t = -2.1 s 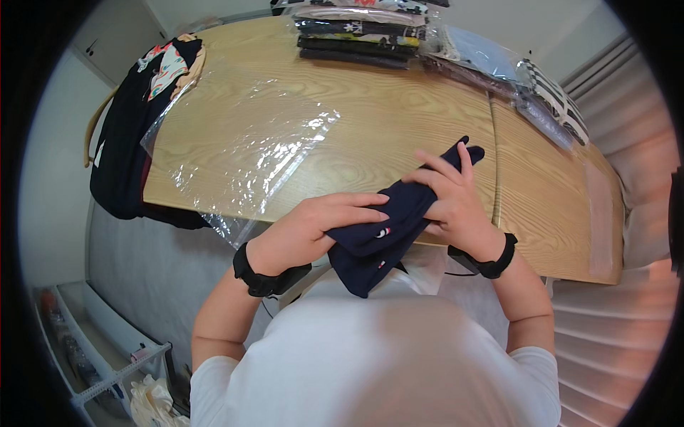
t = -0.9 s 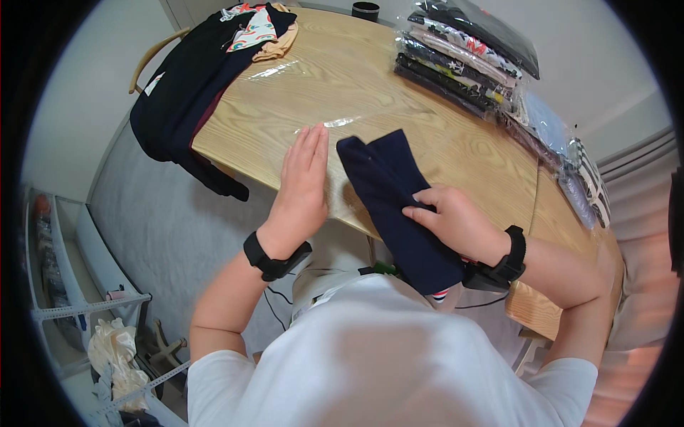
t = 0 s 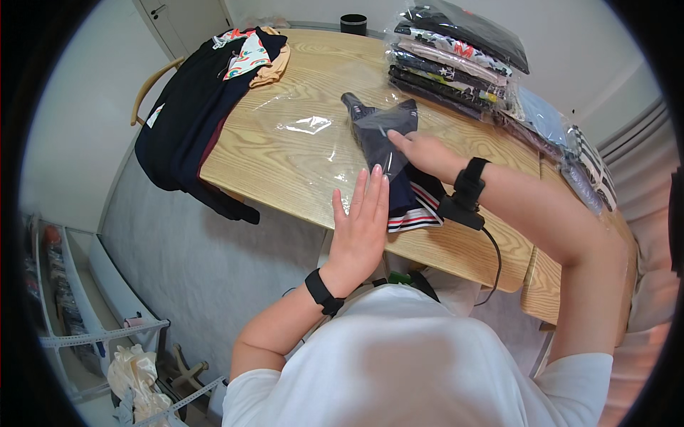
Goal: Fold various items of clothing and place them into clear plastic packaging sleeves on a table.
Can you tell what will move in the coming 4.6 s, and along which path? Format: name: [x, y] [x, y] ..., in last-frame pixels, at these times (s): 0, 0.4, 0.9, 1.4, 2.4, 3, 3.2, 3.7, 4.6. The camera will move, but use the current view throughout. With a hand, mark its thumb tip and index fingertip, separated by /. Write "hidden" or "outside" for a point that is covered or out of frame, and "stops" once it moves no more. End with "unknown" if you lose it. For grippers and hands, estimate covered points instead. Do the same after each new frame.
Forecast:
navy polo shirt with striped collar: [391, 162] [379, 156] [374, 168] [369, 170] [329, 123] [326, 122] [320, 124] [325, 130] [325, 130]
clear plastic packaging sleeve: [342, 139] [351, 140] [352, 140] [353, 150] [329, 150] [326, 152] [320, 156] [325, 160] [319, 155]
left hand: [371, 224]/[382, 181] [366, 222]/[373, 184] [351, 233]/[345, 221] [337, 237]/[328, 249] [337, 255]/[328, 263] [340, 260]/[328, 270] [338, 257]/[326, 268] [335, 262]/[322, 274] [330, 275]/[321, 283]
right hand: [388, 140]/[403, 149] [382, 192]/[367, 158] [401, 167]/[419, 136] [398, 149]/[390, 154] [329, 140]/[321, 141] [328, 138]/[327, 146] [324, 155]/[338, 157] [297, 183]/[294, 149] [266, 160]/[267, 133]

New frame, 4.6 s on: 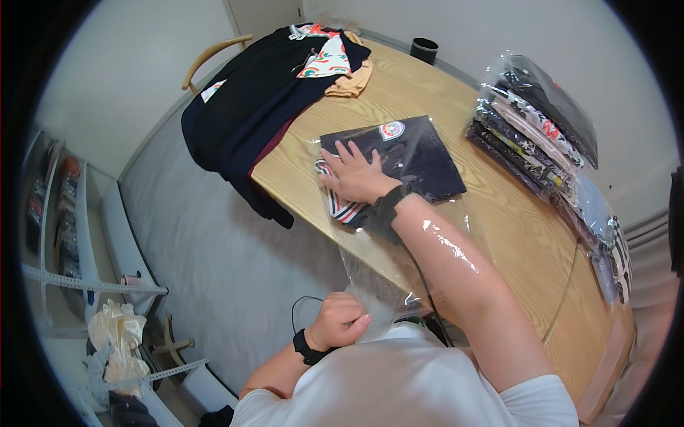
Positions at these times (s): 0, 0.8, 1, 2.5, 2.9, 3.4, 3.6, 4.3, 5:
navy polo shirt with striped collar: [395, 169] [395, 169] [395, 173] [545, 271] [560, 259] [512, 282] [511, 283] [503, 282] [503, 282]
clear plastic packaging sleeve: [402, 208] [405, 215] [400, 214] [559, 252] [584, 235] [490, 307] [486, 313] [504, 288] [503, 286]
left hand: [368, 318]/[357, 323] [326, 221]/[330, 232] [333, 216]/[335, 226] [523, 173]/[521, 186] [549, 159]/[548, 174] [431, 295]/[442, 289] [426, 304]/[444, 295] [457, 260]/[441, 277] [449, 251]/[436, 268]
right hand: [326, 179]/[331, 150] [480, 198]/[481, 203] [461, 191]/[462, 198] [610, 294]/[598, 288] [622, 292]/[611, 285] [524, 349]/[521, 343] [515, 356]/[517, 349] [530, 336]/[522, 341] [525, 341]/[526, 343]

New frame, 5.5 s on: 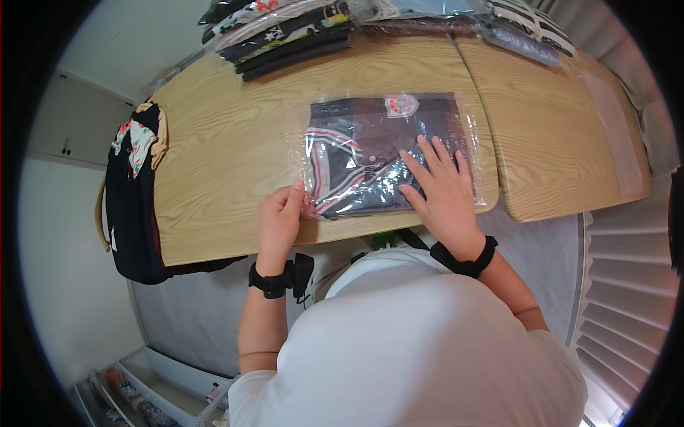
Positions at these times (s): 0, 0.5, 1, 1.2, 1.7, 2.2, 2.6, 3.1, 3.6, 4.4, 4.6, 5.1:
navy polo shirt with striped collar: [385, 152] [385, 152] [385, 152] [385, 152] [385, 152] [385, 152] [385, 152] [385, 152] [381, 152] [378, 147] [370, 140] [352, 147]
clear plastic packaging sleeve: [387, 154] [376, 151] [376, 152] [379, 151] [379, 151] [379, 151] [379, 151] [379, 151] [380, 152] [378, 147] [370, 141] [349, 148]
left hand: [300, 183]/[308, 205] [298, 179]/[293, 203] [360, 185]/[362, 148] [385, 191]/[393, 141] [386, 201]/[397, 151] [378, 190]/[391, 138] [359, 202]/[371, 155] [357, 202]/[368, 155] [332, 204]/[342, 166] [298, 183]/[296, 178] [278, 162]/[279, 164] [245, 100]/[254, 113]
right hand: [407, 188]/[407, 155] [409, 183]/[407, 154] [401, 186]/[399, 156] [409, 183]/[412, 144] [413, 194]/[422, 149] [417, 189]/[425, 144] [411, 177]/[401, 147] [409, 179]/[400, 147] [450, 209]/[441, 185] [463, 202]/[465, 171] [469, 176]/[469, 158] [437, 86]/[434, 99]

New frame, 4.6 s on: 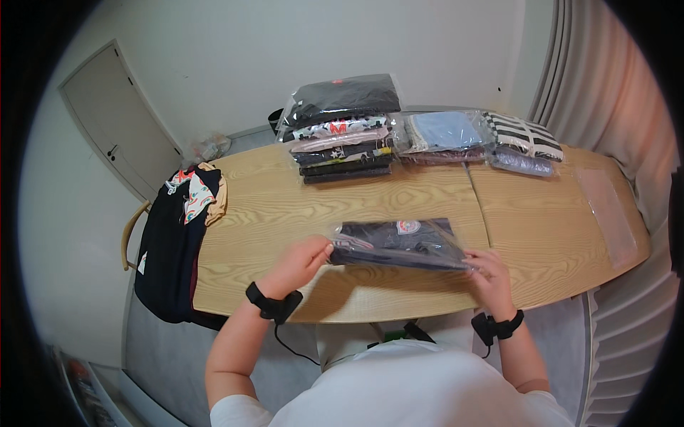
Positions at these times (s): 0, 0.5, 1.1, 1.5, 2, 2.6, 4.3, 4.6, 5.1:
navy polo shirt with striped collar: [398, 246] [382, 251] [381, 256] [384, 250] [353, 194] [345, 93] stops
clear plastic packaging sleeve: [398, 246] [380, 251] [380, 256] [382, 250] [353, 194] [345, 93] [338, 92] stops
black pants with white lettering: [160, 241] [160, 241] [160, 241] [160, 241] [160, 241] [160, 241] [156, 231] [151, 219] [266, 282]
left hand: [330, 250]/[329, 252] [308, 197]/[311, 209] [323, 271]/[314, 281] [318, 268]/[313, 263] [267, 215]/[270, 204] [285, 106]/[288, 103] [157, 257]/[160, 256] [148, 229]/[149, 228] [325, 311]/[324, 312]
right hand: [468, 275]/[468, 260] [449, 206]/[446, 216] [440, 255]/[444, 261] [443, 249]/[442, 254] [433, 192]/[429, 170] [394, 85]/[400, 82] [565, 215]/[550, 207] [500, 215]/[485, 216] [335, 252]/[324, 266]

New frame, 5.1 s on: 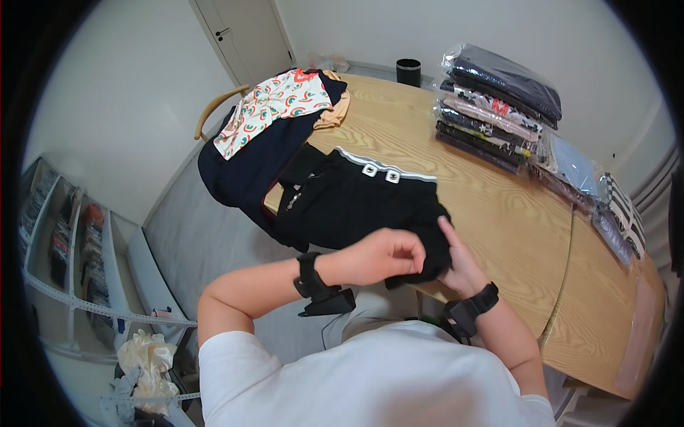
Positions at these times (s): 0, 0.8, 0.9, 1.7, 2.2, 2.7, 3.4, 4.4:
black pants with white lettering: [363, 213] [403, 236] [430, 241] [571, 422] outside outside outside [543, 424]
left hand: [415, 271]/[414, 272] [375, 169]/[373, 165] [402, 173]/[400, 166] unknown
right hand: [441, 219]/[421, 227] [455, 265]/[458, 241] [482, 277]/[488, 254] outside outside outside outside outside

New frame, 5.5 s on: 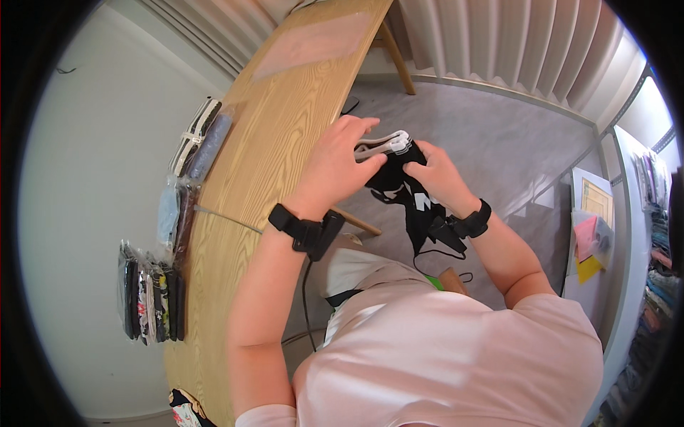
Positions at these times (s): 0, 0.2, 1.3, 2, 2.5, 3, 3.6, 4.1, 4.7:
black pants with white lettering: [398, 179] [398, 199] [308, 172] [296, 172] [229, 232] [207, 256] [220, 258] [189, 266] [190, 267]
left hand: [375, 157]/[377, 126] [386, 176]/[381, 149] [219, 115]/[222, 99] [182, 119]/[176, 114] [99, 277]/[103, 274] [161, 342]/[167, 340] [201, 309]/[185, 293] [224, 283]/[210, 277] [211, 320]/[200, 306]
right hand: [408, 166]/[397, 152] [404, 174]/[392, 156] [389, 206]/[390, 190] [390, 200]/[392, 195] [381, 165]/[384, 164] [244, 127]/[255, 120] [263, 117]/[272, 107] [227, 259]/[213, 255] [222, 268]/[216, 263]

